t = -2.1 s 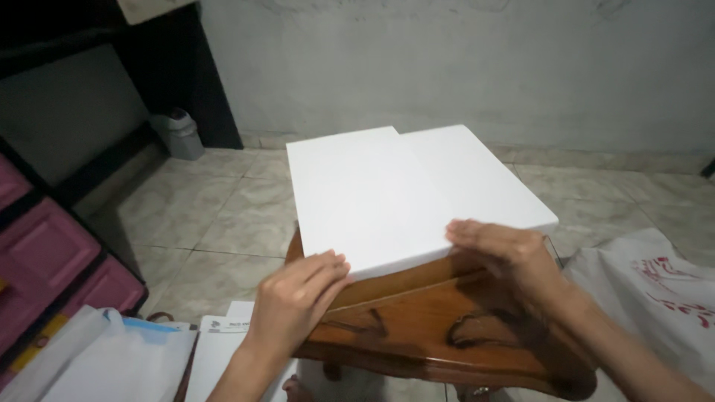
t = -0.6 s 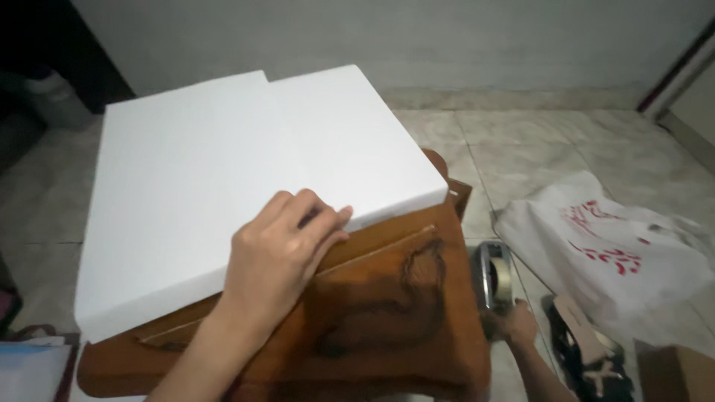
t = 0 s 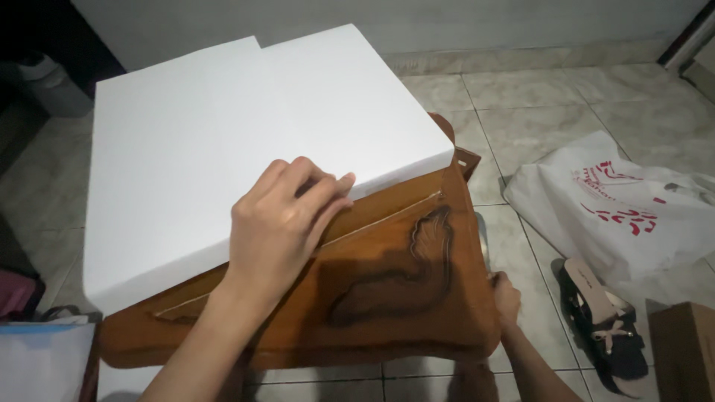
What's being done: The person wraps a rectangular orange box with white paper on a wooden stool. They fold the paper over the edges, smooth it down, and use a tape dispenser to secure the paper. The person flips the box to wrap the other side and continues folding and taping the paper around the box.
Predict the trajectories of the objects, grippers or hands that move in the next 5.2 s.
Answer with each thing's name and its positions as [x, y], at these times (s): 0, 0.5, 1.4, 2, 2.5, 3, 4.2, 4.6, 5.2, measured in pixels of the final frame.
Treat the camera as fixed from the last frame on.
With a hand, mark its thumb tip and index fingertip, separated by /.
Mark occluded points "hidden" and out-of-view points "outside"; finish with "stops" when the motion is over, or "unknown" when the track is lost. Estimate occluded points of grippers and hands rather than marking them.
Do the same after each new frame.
white wrapping paper: [251, 151] [239, 155] [237, 154] [243, 155] [254, 158] [238, 161] [252, 146] [242, 150] [251, 146]
grey tape dispenser: [481, 240] [479, 239] [481, 242] [483, 251] [473, 268] stops
left hand: [348, 198]/[344, 183] [344, 198]/[333, 191] [344, 200]/[335, 191] [347, 200]/[336, 192] [357, 199]/[355, 183] [333, 194]/[284, 157] [234, 261]/[223, 215] [188, 278]/[188, 250] [192, 272]/[193, 247]
right hand: [486, 279]/[492, 276] [482, 265]/[492, 283] [492, 285]/[492, 296] [485, 292]/[476, 299] [596, 226]/[588, 233] [306, 189]/[287, 152] [297, 226]/[304, 167] [289, 242]/[285, 215] [257, 281]/[223, 223]

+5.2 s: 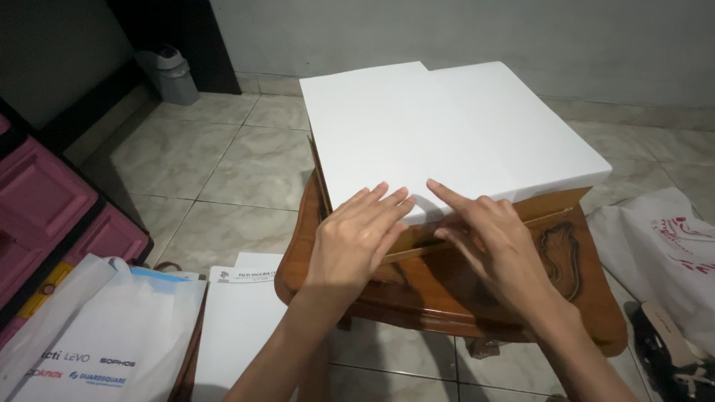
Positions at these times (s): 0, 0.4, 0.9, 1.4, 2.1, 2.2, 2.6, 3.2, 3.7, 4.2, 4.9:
brown shoebox with black script logo: outside outside outside outside outside outside outside outside outside outside [678, 279]
left hand: [405, 222]/[411, 203] [405, 223]/[410, 200] [402, 225]/[409, 201] [406, 224]/[411, 203] [405, 223]/[411, 202] [407, 223]/[412, 200] [433, 221]/[417, 196] [712, 279]/[698, 218] [702, 357]/[669, 313] outside [523, 288]/[503, 281]
right hand: [442, 240]/[434, 190] [436, 229]/[436, 187] [432, 225]/[440, 184] [432, 218]/[452, 189] [442, 223]/[463, 211] [442, 224]/[467, 214] [490, 221]/[510, 206] [685, 258]/[708, 206] [703, 401]/outside outside [589, 297]/[637, 278]

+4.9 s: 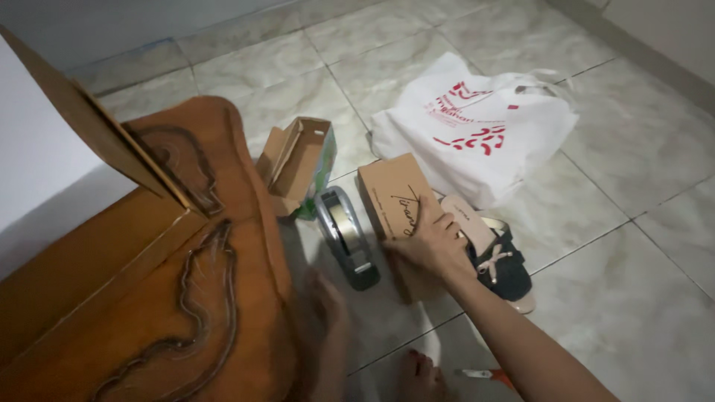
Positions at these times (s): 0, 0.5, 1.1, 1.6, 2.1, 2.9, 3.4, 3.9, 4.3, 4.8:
orange cardboard box: [84, 246] [84, 246] [84, 246] [84, 246] [84, 246] [84, 246] [84, 246] [84, 246] [84, 246] [123, 292]
white wrapping paper: [45, 168] [45, 168] [45, 168] [45, 168] [45, 168] [45, 168] [45, 168] [45, 168] [45, 168] outside
grey tape dispenser: [346, 236] [358, 230] [358, 223] [419, 195] [405, 201] [418, 205] [419, 204] [398, 245] stops
brown shoebox with black script logo: [408, 221] [400, 241] stops
left hand: [307, 279]/[293, 274] [319, 284]/[305, 276] [362, 259]/[355, 245] [411, 232]/[406, 221] [410, 248]/[395, 233] [420, 239]/[447, 244] [421, 249]/[438, 262] [336, 143]/[319, 119] outside outside
right hand: [385, 245]/[426, 196] [350, 274]/[387, 238] [364, 274]/[383, 248] [418, 253]/[445, 231] [425, 255]/[427, 235] [453, 246]/[450, 262] [455, 274]/[455, 287] [379, 173]/[375, 152] outside outside

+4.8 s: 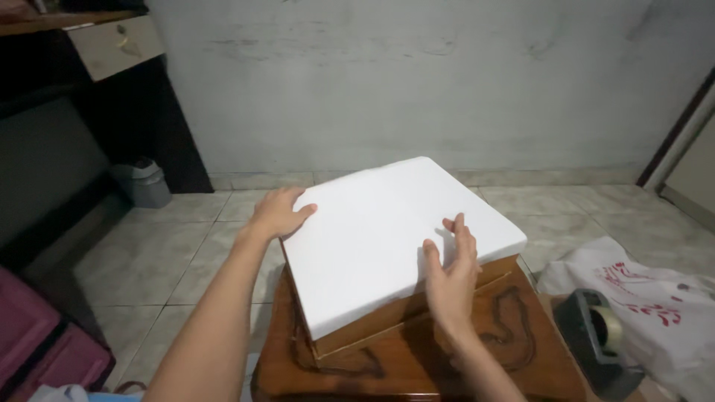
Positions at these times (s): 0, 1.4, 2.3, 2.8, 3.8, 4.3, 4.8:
orange cardboard box: [397, 307] [445, 283] [419, 299] [416, 336] stops
white wrapping paper: [391, 234] [448, 251] [407, 264] [409, 248] [397, 241] stops
left hand: [313, 208]/[301, 190] [372, 182]/[357, 171] [330, 278]/[283, 250] [414, 335]/[418, 271] [475, 302]/[482, 280] [474, 300]/[488, 281] [475, 299]/[491, 276]
right hand: [428, 244]/[461, 216] [499, 222]/[548, 184] [432, 214]/[445, 154] [439, 332]/[442, 269] [522, 301]/[560, 245] [516, 323]/[514, 305] [509, 320]/[513, 281]

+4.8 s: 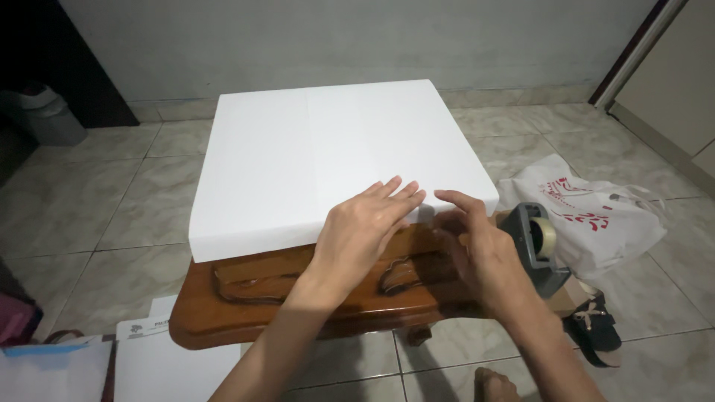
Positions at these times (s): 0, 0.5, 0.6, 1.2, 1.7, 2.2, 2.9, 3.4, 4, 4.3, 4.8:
left hand: [407, 216]/[423, 191] [405, 218]/[419, 191] [406, 216]/[418, 191] [401, 215]/[411, 185] [404, 216]/[410, 183] [407, 217]/[411, 182] [410, 215]/[410, 186] [407, 219]/[413, 188] [409, 223]/[408, 188] [344, 236]/[327, 188] [278, 236]/[272, 206]
right hand: [442, 235]/[445, 193] [446, 239]/[462, 206] [449, 242]/[462, 204] [427, 231]/[435, 202] [424, 228]/[432, 194] [420, 220]/[431, 190] [419, 216]/[445, 192] [431, 221]/[465, 197] [427, 225]/[443, 188] [431, 228]/[440, 180] [345, 224]/[325, 211]

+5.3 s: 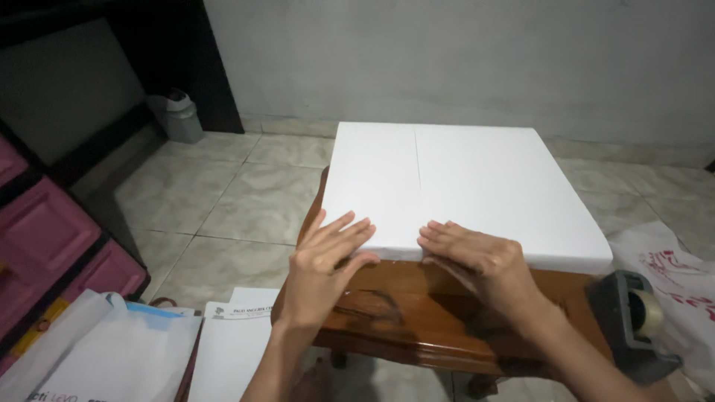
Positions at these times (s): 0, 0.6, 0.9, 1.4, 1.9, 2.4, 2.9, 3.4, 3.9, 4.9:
orange cardboard box: [408, 267] [408, 267] [408, 267] [440, 266] [467, 279] [475, 284] [482, 293] [477, 308] [497, 319] [648, 256]
white wrapping paper: [452, 192] [443, 197] [447, 197] [449, 206] [453, 215] [449, 211] [446, 205] [443, 206] [451, 205] [415, 154]
left hand: [377, 260]/[373, 229] [415, 260]/[411, 238] [426, 263]/[419, 239] [418, 275]/[401, 235] [412, 272]/[357, 196] [396, 271]/[340, 188] [295, 217]/[310, 218] [310, 223]/[312, 227] [305, 225]/[316, 230] [488, 276]/[455, 181]
right hand: [431, 258]/[421, 243] [408, 193]/[409, 187] [403, 153]/[407, 149] [403, 135]/[417, 137] [506, 158]/[513, 149] [556, 192]/[533, 200] [577, 211]/[538, 214] [594, 215]/[544, 223] [613, 201]/[556, 212] [638, 134]/[574, 154]

